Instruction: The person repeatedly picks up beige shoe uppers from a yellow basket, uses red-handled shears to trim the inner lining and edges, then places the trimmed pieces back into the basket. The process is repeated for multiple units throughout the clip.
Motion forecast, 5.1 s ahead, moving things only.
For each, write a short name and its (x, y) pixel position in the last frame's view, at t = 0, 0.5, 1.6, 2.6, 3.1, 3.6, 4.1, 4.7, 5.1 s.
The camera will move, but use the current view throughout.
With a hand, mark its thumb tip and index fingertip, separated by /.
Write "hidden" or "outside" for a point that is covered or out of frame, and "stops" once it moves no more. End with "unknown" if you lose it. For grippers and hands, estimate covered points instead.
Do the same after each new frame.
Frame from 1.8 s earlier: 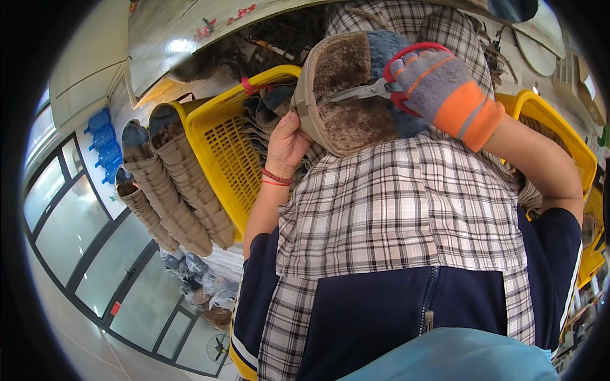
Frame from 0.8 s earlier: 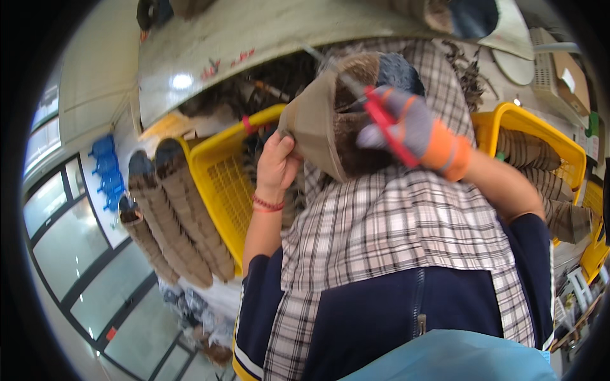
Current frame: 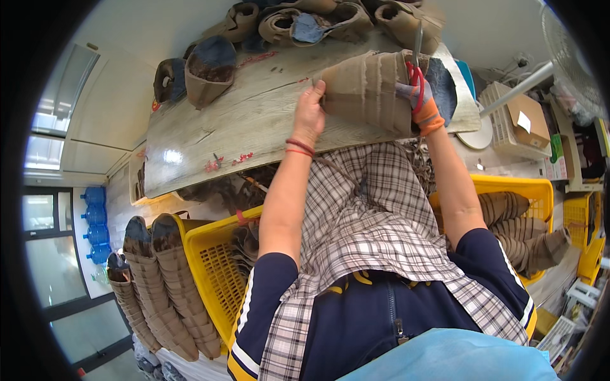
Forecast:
red-handled shears: (416, 69) (435, 104) (385, 170) (370, 185) (356, 215) (358, 221) (346, 222) (351, 203) (347, 192)
beige fur-lined shoe upper: (210, 71) (208, 67) (242, 120) (301, 189) (327, 220) (328, 218) (328, 219) (326, 217) (328, 212)
stack of nested beige shoe uppers: (376, 90) (375, 87) (387, 119) stops
left hand: (320, 81)/(333, 78) (222, 95)/(220, 79) (221, 152)/(222, 146) (259, 219)/(268, 208) (278, 231)/(289, 224) (282, 235)/(292, 227) (285, 235)/(292, 231) (274, 219)/(287, 211) (275, 208)/(285, 205)
right hand: (399, 79)/(401, 60) (429, 101)/(418, 94) (374, 183)/(381, 164) (368, 202)/(376, 186) (370, 224)/(372, 211) (371, 227)/(373, 208) (359, 225)/(360, 207) (365, 205)/(364, 187) (360, 193)/(360, 175)

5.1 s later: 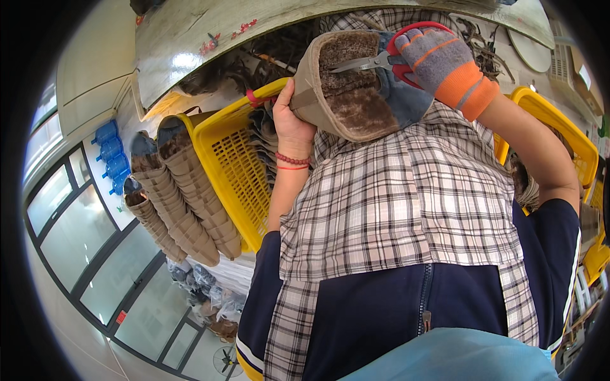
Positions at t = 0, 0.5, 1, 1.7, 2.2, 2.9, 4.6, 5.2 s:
red-handled shears: (384, 60) (390, 58) (462, 51) hidden hidden (537, 36) (508, 82) (397, 79)
beige fur-lined shoe upper: (357, 84) (359, 83) (430, 53) hidden hidden outside hidden hidden
beige fur-lined shoe upper: hidden hidden hidden hidden hidden hidden (310, 96) (342, 93)
left hand: (285, 81)/(299, 77) (289, 81)/(300, 73) (367, 37)/(384, 27) outside outside unknown
right hand: (402, 63)/(403, 40) (407, 68)/(412, 41) (409, 77)/(425, 42) unknown

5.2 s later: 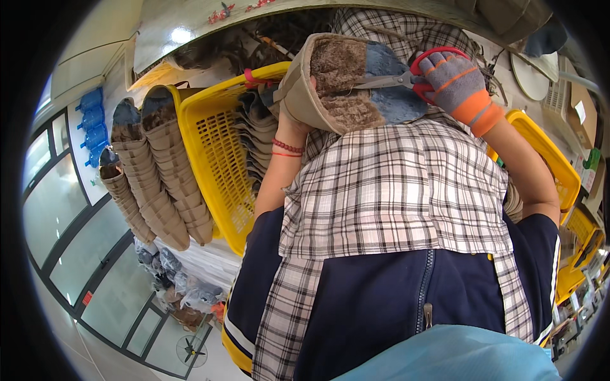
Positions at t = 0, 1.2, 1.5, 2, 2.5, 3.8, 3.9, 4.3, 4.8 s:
red-handled shears: (407, 80) (374, 98) (369, 99) (367, 98) (384, 88) (486, 53) (530, 93) hidden hidden
beige fur-lined shoe upper: (348, 84) (341, 99) (338, 100) (339, 100) (344, 99) (482, 98) (497, 98) (553, 39) hidden
stack of nested beige shoe uppers: (510, 17) (510, 17) (510, 17) (510, 17) (510, 17) (510, 17) (510, 17) outside outside
left hand: (304, 81)/(306, 71) (311, 120)/(313, 112) (309, 122)/(310, 110) (316, 125)/(311, 111) (313, 125)/(309, 108) (434, 80)/(443, 59) (447, 68)/(461, 54) unknown
right hand: (427, 87)/(425, 65) (389, 98)/(392, 83) (393, 95)/(390, 88) (394, 93)/(391, 89) (405, 97)/(406, 86) (461, 80)/(459, 69) (504, 100)/(507, 81) (538, 32)/(544, 25) outside

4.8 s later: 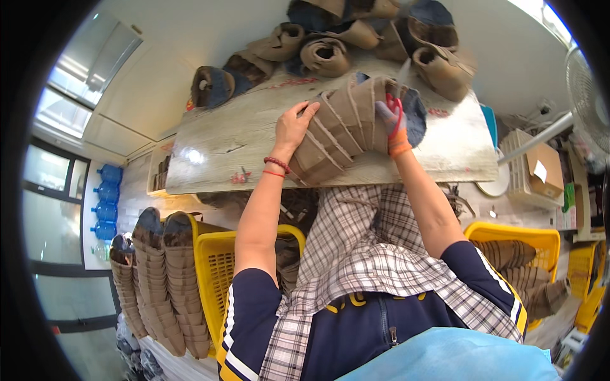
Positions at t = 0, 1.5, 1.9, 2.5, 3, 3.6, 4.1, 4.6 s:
red-handled shears: (396, 95) (448, 182) (398, 221) (407, 220) (357, 244) (358, 245) (359, 249) (380, 230)
beige fur-lined shoe upper: (325, 55) (290, 175) (337, 227) (341, 233) (339, 234) (340, 239) (342, 241) (352, 236)
stack of nested beige shoe uppers: (348, 129) (317, 174) stops
left hand: (319, 107)/(308, 102) (233, 214)/(244, 200) (286, 244)/(294, 234) (294, 248)/(302, 239) (293, 250)/(301, 240) (295, 252)/(302, 242) (297, 254)/(303, 246) (299, 243)/(310, 232)
right hand: (379, 107)/(379, 105) (431, 184)/(435, 168) (410, 227)/(412, 214) (405, 230)/(414, 219) (371, 248)/(373, 234) (370, 247)/(374, 233) (372, 252)/(377, 238) (366, 253)/(376, 241)

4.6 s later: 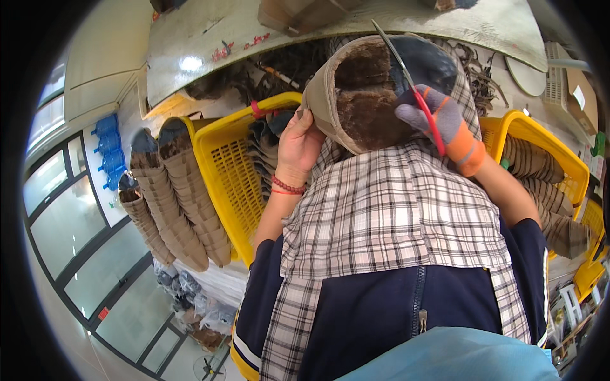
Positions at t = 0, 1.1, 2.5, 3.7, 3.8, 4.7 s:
red-handled shears: (413, 88) (446, 81) outside (535, 50) (535, 47) (531, 66)
beige fur-lined shoe upper: (374, 93) (434, 85) outside (518, 2) stops
beige fur-lined shoe upper: hidden outside outside outside outside (183, 116)
stack of nested beige shoe uppers: (319, 12) (319, 12) outside outside stops
left hand: (303, 109)/(317, 93) (367, 74)/(374, 61) outside outside outside (171, 140)/(160, 136)
right hand: (396, 117)/(407, 103) (417, 90)/(418, 68) outside (537, 54)/(521, 33) (537, 43)/(517, 25) (516, 55)/(510, 53)

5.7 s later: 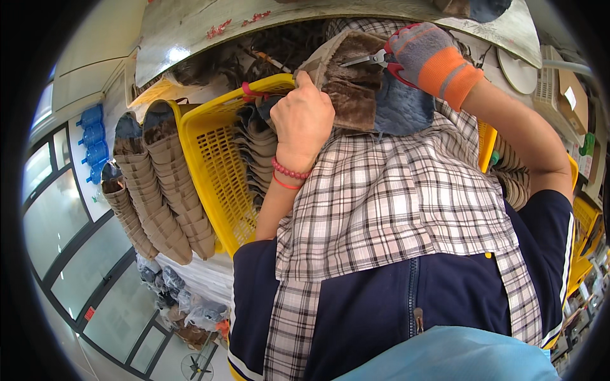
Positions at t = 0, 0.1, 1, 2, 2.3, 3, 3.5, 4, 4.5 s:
red-handled shears: (380, 57) (380, 57) (372, 79) (419, 78) (474, 33) outside (494, 19) (485, 14) (497, 44)
beige fur-lined shoe upper: (362, 84) (365, 83) (363, 88) (373, 85) (469, 43) outside (486, 2) (481, 1) hidden
beige fur-lined shoe upper: outside outside outside outside outside outside outside outside (267, 41)
left hand: (315, 92)/(303, 84) (317, 94)/(303, 81) (322, 118)/(300, 88) (327, 117)/(306, 81) (402, 74)/(416, 28) outside outside unknown
right hand: (408, 58)/(405, 44) (408, 60)/(405, 45) (394, 90)/(398, 71) (402, 95)/(409, 88) (430, 35)/(440, 27) outside (493, 22)/(475, 7) (483, 12)/(472, 3) (489, 34)/(485, 18)

